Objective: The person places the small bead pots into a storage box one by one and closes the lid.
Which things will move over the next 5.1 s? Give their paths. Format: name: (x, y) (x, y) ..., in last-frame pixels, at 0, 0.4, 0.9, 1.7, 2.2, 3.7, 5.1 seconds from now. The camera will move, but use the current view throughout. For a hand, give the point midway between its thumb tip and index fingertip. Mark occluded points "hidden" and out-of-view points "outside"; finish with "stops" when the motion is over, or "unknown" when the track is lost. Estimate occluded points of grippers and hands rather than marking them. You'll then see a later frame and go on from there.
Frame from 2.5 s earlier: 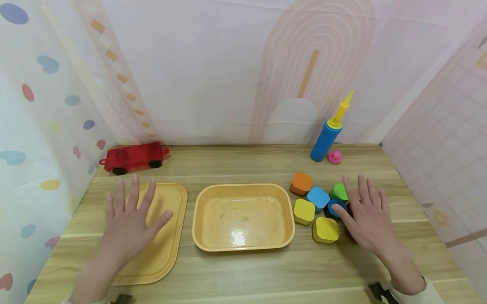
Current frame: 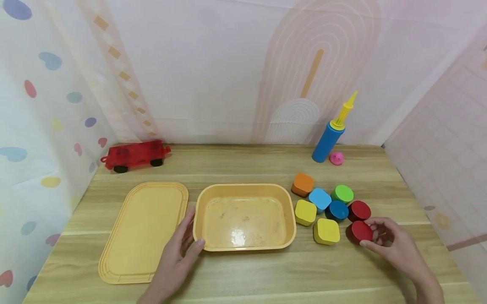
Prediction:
red round bead pot: (359, 232) (358, 235) (358, 237) (363, 237) (358, 229) (302, 207) (250, 206)
left hand: (188, 221) (191, 222) (191, 223) (198, 226) stops
right hand: (351, 231) (349, 234) (347, 234) (352, 234) (346, 227) (291, 204) (238, 205)

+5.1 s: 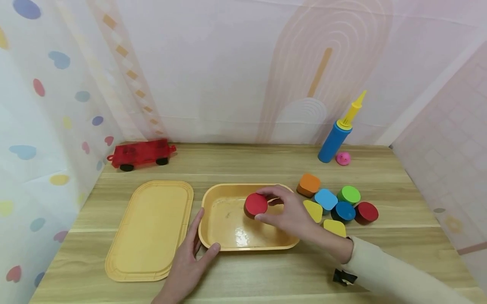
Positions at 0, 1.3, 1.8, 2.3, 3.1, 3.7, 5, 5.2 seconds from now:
red round bead pot: (256, 206) (232, 208) (227, 204) (224, 202) stops
right hand: (244, 205) (222, 208) (223, 205) (221, 204) (219, 205) (231, 202) (277, 200) (286, 199)

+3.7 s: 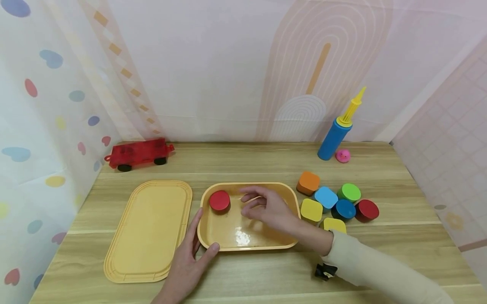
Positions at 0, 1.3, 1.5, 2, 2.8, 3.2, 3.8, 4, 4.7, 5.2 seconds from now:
right hand: (230, 202) (276, 199) (285, 198) (309, 199) (355, 199) (367, 200) (361, 205) (357, 205) stops

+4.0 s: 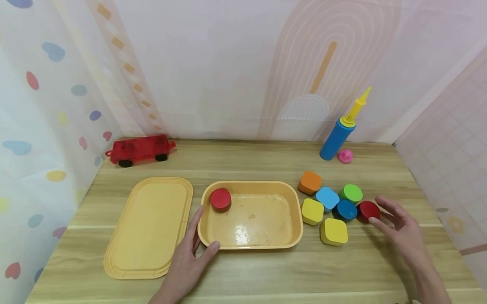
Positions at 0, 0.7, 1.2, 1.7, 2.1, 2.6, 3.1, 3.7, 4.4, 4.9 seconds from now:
red round bead pot: (368, 211) (367, 211) (367, 210) (368, 211) (368, 211) (370, 210) (372, 209) (373, 209) (361, 210) (343, 204)
right hand: (358, 206) (356, 209) (356, 207) (356, 208) (356, 207) (359, 207) (360, 206) (362, 207) (352, 208) (333, 202)

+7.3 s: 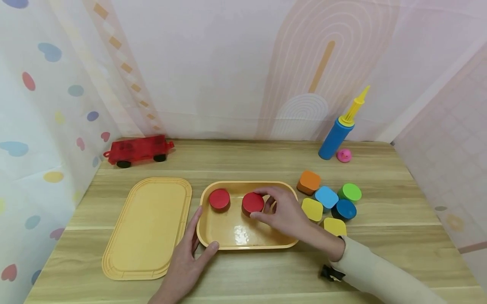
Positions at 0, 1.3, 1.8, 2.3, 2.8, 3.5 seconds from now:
red round bead pot: (253, 204) (244, 200) (239, 200) stops
right hand: (241, 205) (237, 200) (235, 200) (237, 199) (244, 199) (270, 195)

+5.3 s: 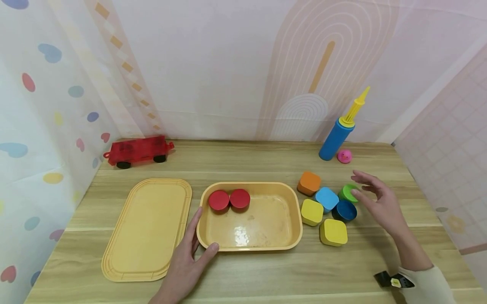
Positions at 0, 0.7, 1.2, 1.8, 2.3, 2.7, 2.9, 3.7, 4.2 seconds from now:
green round bead pot: (348, 193) (348, 193) (354, 193) (356, 192) (358, 190) (361, 187) (363, 185) (360, 180) (349, 183)
right hand: (340, 181) (339, 185) (343, 184) (343, 187) (344, 186) (349, 183) (351, 181) (349, 179) (337, 182)

